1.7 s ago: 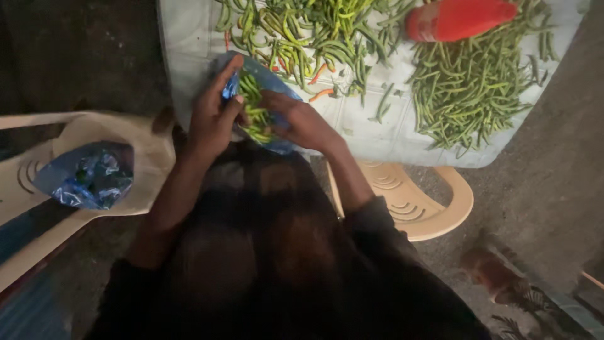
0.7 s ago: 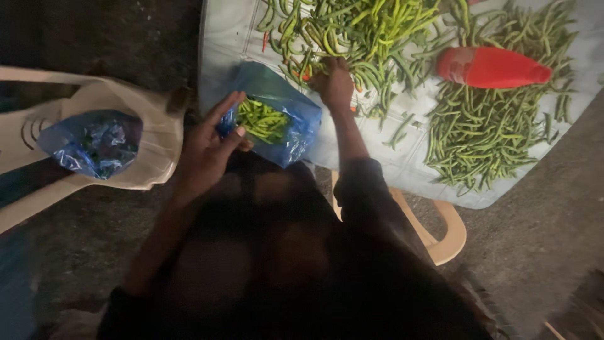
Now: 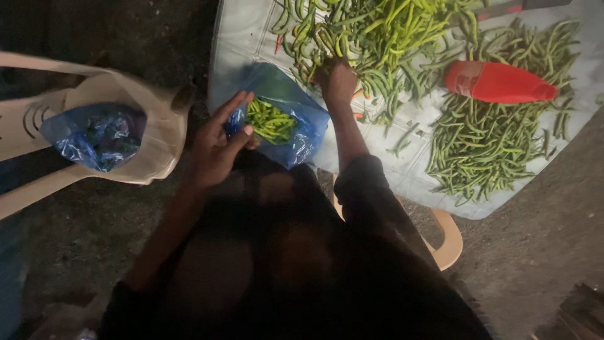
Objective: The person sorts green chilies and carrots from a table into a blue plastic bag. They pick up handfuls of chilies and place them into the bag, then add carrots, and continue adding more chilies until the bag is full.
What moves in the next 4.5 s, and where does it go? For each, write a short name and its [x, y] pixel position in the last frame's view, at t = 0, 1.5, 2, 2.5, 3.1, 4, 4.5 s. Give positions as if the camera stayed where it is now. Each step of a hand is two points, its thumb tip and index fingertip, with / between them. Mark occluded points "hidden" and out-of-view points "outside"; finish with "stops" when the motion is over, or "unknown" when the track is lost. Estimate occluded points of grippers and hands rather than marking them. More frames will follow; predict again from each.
blue plastic bag of green chilies: [277, 115] [285, 110] [287, 99] [287, 99] [287, 99] [280, 121] [282, 120]
single light green chili: hidden [361, 94] [333, 102] [400, 109] [421, 130] hidden hidden
left hand: [249, 128]/[243, 93] [265, 120]/[260, 84] [310, 128]/[307, 101] [397, 104]/[384, 106] [402, 61]/[378, 84] [248, 146]/[249, 120] [247, 142]/[248, 118]
right hand: [312, 63]/[321, 55] [374, 82]/[363, 83] [338, 96]/[327, 98] [401, 102]/[392, 95] [423, 120]/[411, 115] [331, 74]/[330, 67] [325, 57]/[327, 54]

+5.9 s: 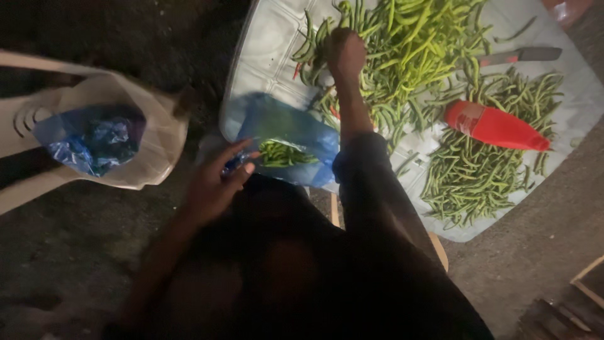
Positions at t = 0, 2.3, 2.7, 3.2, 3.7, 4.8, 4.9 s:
large bunch of light green chilies: hidden outside [409, 4] [461, 1] [450, 94] [432, 129] [443, 135]
left hand: [251, 166]/[249, 139] [284, 69]/[221, 24] [285, 70]/[222, 26] [285, 73]/[224, 28] [320, 39]/outside [480, 117]/[497, 84] [444, 150]/[459, 129]
right hand: [324, 28]/[330, 29] [379, 6]/outside [385, 28]/outside [431, 15]/outside [464, 88]/[465, 66] [447, 128]/[441, 105] [446, 127]/[440, 105]

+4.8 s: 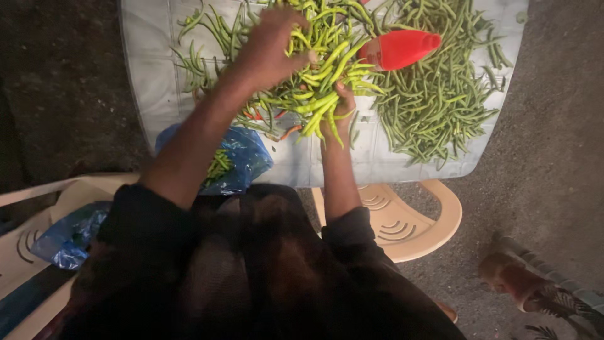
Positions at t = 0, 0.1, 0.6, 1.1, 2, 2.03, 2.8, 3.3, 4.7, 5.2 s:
large bunch of light green chilies: [330, 83] [332, 83] [337, 91] [329, 102] [329, 111] [329, 112] [329, 117] [327, 122] [302, 139] [299, 141]
left hand: [332, 50]/[323, 12] [330, 97]/[329, 70] [320, 66]/[321, 62] [331, 60]/[328, 44] [315, 95]/[313, 90] [314, 93]/[313, 88] [317, 111]/[313, 105] [322, 124]/[328, 113] [290, 143]/[298, 132] [269, 104]/[260, 78]
right hand: [342, 75]/[329, 57] [342, 74]/[329, 58] [343, 80]/[332, 62] [337, 95]/[327, 66] [341, 103]/[335, 74] [340, 104]/[335, 75] [337, 107]/[333, 74] [328, 110]/[319, 83] [310, 120]/[290, 104] [313, 124]/[294, 107]

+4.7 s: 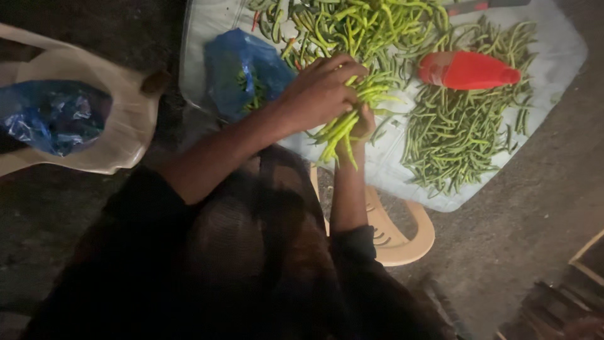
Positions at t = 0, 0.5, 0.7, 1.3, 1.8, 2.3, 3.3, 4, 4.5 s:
blue plastic bag of green chilies: [245, 76] [245, 76] [245, 76] [257, 84] [242, 91] [247, 75] [265, 80] [277, 86] [270, 86]
large bunch of light green chilies: [355, 111] [346, 113] [351, 108] [329, 87] [293, 64] [237, 98] hidden hidden hidden
left hand: [346, 109]/[359, 102] [356, 60]/[364, 29] [351, 86]/[365, 48] [242, 91]/[246, 85] [225, 90]/[231, 67] [193, 33]/[209, 24] [231, 58]/[234, 27] [226, 92]/[230, 67] [227, 100]/[230, 78]
right hand: [369, 97]/[354, 73] [369, 102]/[356, 78] [375, 97]/[360, 73] [354, 77]/[332, 51] [315, 49]/[308, 22] [222, 104]/[219, 80] [221, 93]/[226, 43] [339, 83]/[339, 84] [319, 66]/[328, 51]

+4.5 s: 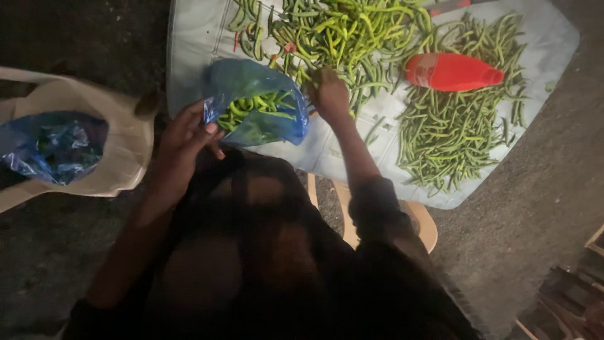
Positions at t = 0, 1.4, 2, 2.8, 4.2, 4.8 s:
blue plastic bag of green chilies: [257, 103] [257, 99] [258, 103] [254, 103] [260, 115] [257, 110]
handful of light green chilies: hidden outside [392, 55] [378, 55] hidden hidden
left hand: [212, 127]/[214, 103] [220, 117]/[221, 96] [226, 106]/[230, 89] [231, 101]/[234, 85] [213, 131]/[223, 102] [205, 126]/[213, 100]
right hand: [304, 79]/[312, 63] [361, 3]/outside [422, 42]/[414, 21] [406, 48]/[397, 39] [333, 55]/[338, 37] [300, 20]/[328, 24]

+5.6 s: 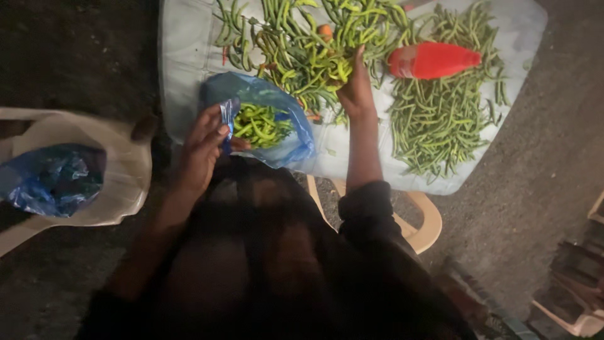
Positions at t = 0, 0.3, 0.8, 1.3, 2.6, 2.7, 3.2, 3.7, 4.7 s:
blue plastic bag of green chilies: [260, 118] [261, 119] [262, 119] [261, 112] [257, 121] [256, 120] [255, 120] [253, 116] [253, 138]
few light green chilies: [338, 71] [334, 75] [364, 84] [253, 123] hidden hidden hidden hidden hidden
curved light green chili: hidden hidden hidden hidden [339, 94] [335, 96] [336, 89] [251, 127] hidden
left hand: [224, 127]/[230, 107] [229, 123]/[237, 105] [235, 118]/[240, 98] [217, 113]/[227, 91] [207, 132]/[216, 108] [207, 130]/[217, 106] [210, 129]/[218, 105] [210, 128]/[218, 103] [191, 158]/[200, 132]
right hand: [365, 34]/[331, 34] [339, 51]/[337, 56] [380, 55]/[362, 61] [253, 145]/[254, 119] [339, 79]/[339, 75] [335, 88]/[333, 86] [322, 97]/[333, 78] [261, 143]/[254, 120] [373, 56]/[373, 52]

